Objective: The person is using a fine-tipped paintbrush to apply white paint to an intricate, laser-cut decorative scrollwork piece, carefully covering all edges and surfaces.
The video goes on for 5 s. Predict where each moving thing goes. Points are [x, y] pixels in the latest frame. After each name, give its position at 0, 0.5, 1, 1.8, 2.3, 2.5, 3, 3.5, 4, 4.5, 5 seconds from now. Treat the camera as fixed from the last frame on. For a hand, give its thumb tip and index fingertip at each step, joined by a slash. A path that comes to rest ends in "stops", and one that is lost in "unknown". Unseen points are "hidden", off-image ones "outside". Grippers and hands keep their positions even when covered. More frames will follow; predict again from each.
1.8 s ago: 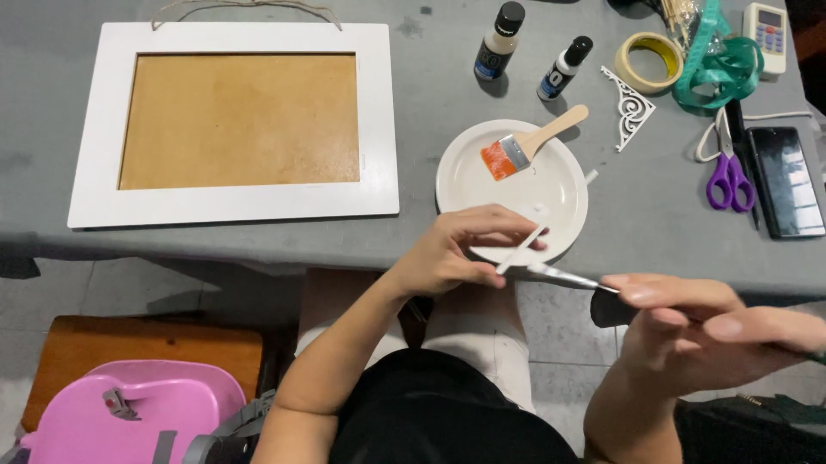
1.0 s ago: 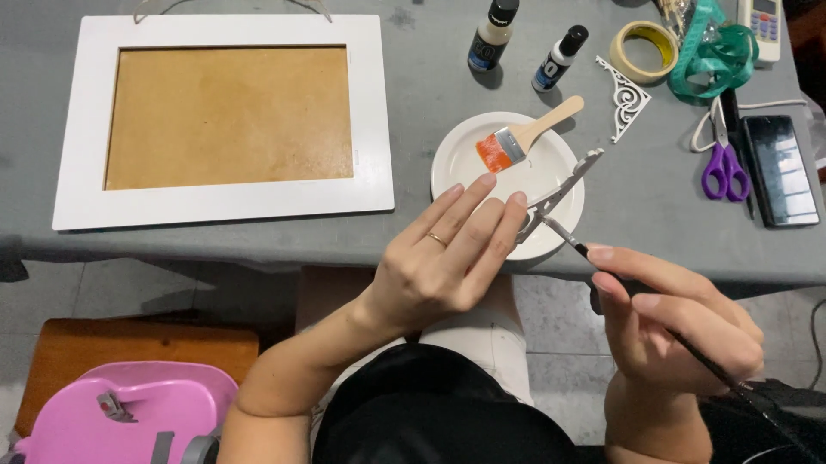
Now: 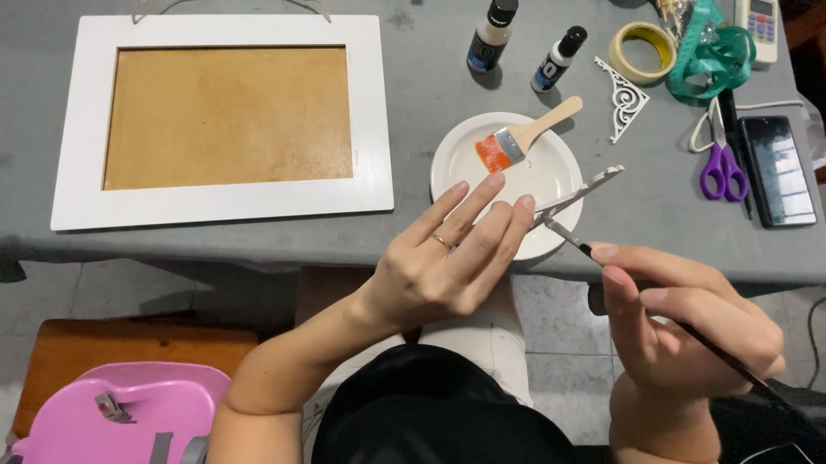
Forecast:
thin black-handled paintbrush: [674, 318] [693, 319] [690, 326] [685, 330] [685, 316] [679, 323] [682, 303] [689, 250] [681, 285] [666, 312] [686, 314]
right hand: [609, 267]/[637, 317] [644, 291]/[719, 325] [636, 282]/[702, 316] [634, 296]/[706, 332] [632, 274]/[691, 309] [621, 281]/[684, 311] [633, 266]/[699, 301] [653, 223]/[724, 254] [634, 246]/[691, 272] [620, 259]/[670, 295] [633, 253]/[682, 294]

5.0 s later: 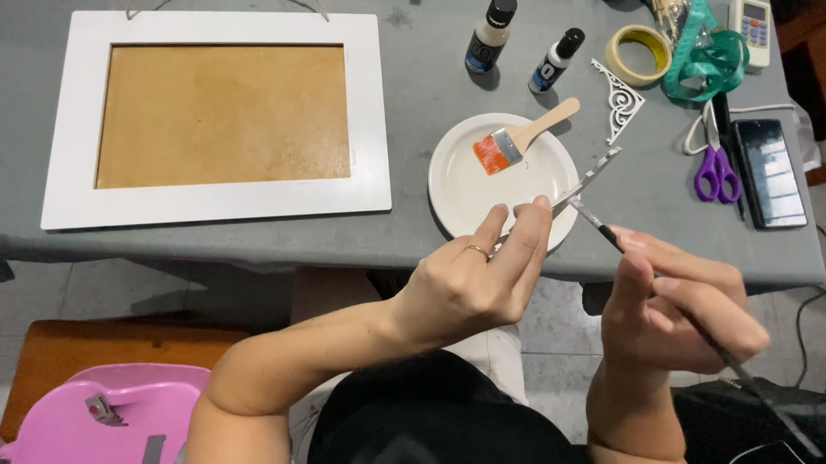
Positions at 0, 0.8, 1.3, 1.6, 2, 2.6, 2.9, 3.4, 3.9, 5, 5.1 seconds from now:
large white scrollwork corner piece: [556, 209] [556, 209] [538, 214] [541, 215] [538, 221] [558, 246] [564, 245] [563, 248] [544, 249] [523, 236] [525, 237]
thin black-handled paintbrush: [687, 314] [679, 324] [666, 333] [666, 329] [721, 329] [593, 264] [593, 261] [590, 261] [573, 259] [675, 342] [678, 338]
left hand: [532, 221]/[541, 209] [524, 215]/[538, 202] [534, 248]/[522, 187] [537, 248]/[524, 188] [524, 235]/[525, 193] [532, 234]/[546, 229] [530, 261]/[539, 225] [499, 269]/[494, 251] [507, 280]/[502, 256] [494, 270]/[496, 268] [489, 268]/[501, 268]
right hand: [634, 254]/[682, 295] [637, 293]/[692, 322] [628, 305]/[693, 337] [625, 304]/[678, 334] [714, 320]/[745, 330] [561, 250]/[567, 246] [572, 249]/[571, 242] [570, 250]/[570, 242] [553, 254]/[550, 246] [639, 334]/[693, 351] [646, 319]/[691, 339]

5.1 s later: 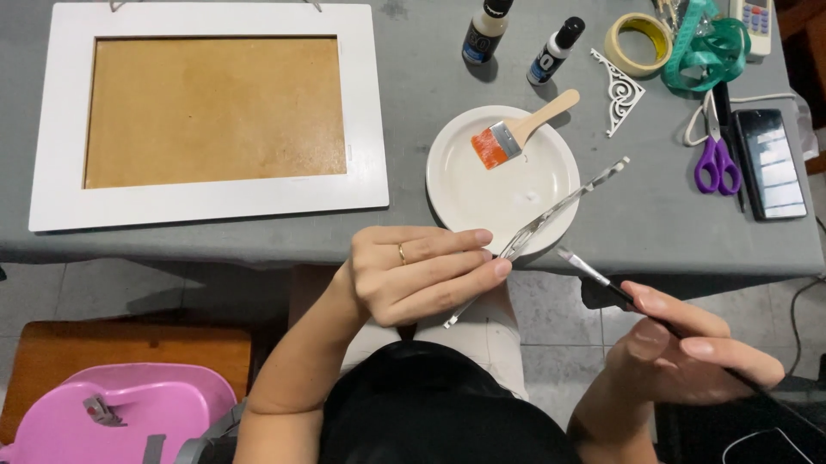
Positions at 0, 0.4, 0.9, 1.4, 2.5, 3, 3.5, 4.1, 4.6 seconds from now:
large white scrollwork corner piece: [528, 236] [524, 237] [547, 246] [535, 229] [507, 207] [516, 219] [518, 227] stops
thin black-handled paintbrush: [681, 335] [680, 291] [559, 229] [544, 217] [608, 223] [629, 233] [638, 291] [629, 290] [627, 320]
left hand: [491, 268]/[503, 269] [499, 268]/[498, 266] [505, 290]/[510, 285] [472, 272]/[490, 262] [458, 250]/[475, 242] [475, 262]/[482, 258] [489, 266]/[486, 264] [489, 267]/[488, 268] [483, 266]/[490, 270]
right hand: [649, 317]/[694, 336] [655, 276]/[676, 281] [551, 237]/[536, 232] [544, 225]/[526, 230] [585, 209]/[602, 221] [602, 217]/[625, 231] [620, 285]/[661, 294] [609, 283]/[652, 297] [588, 299]/[635, 319]

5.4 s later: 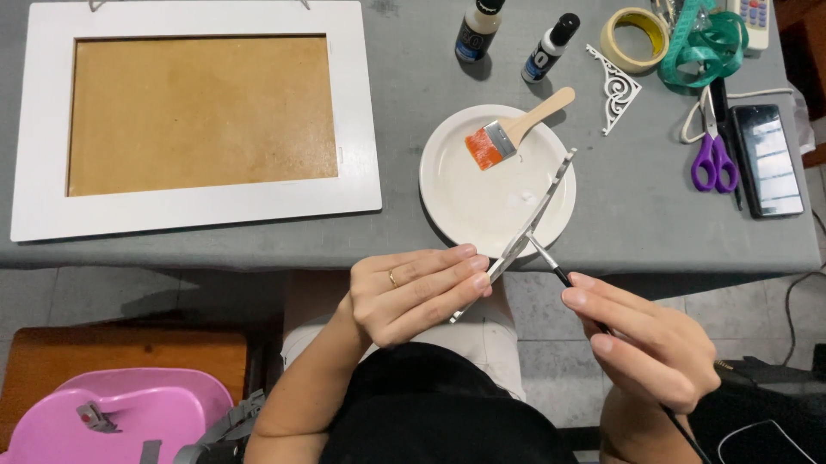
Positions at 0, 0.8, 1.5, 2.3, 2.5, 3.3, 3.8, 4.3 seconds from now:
thin black-handled paintbrush: [619, 348] [627, 342] [632, 336] [658, 341] [652, 341] [642, 344] [657, 334] [677, 346]
right hand: [589, 326]/[607, 335] [584, 314]/[620, 335] [585, 312]/[623, 333] [616, 319]/[676, 343] [605, 319]/[664, 339] [596, 322]/[640, 341] [607, 307]/[643, 335] [632, 329]/[698, 345]

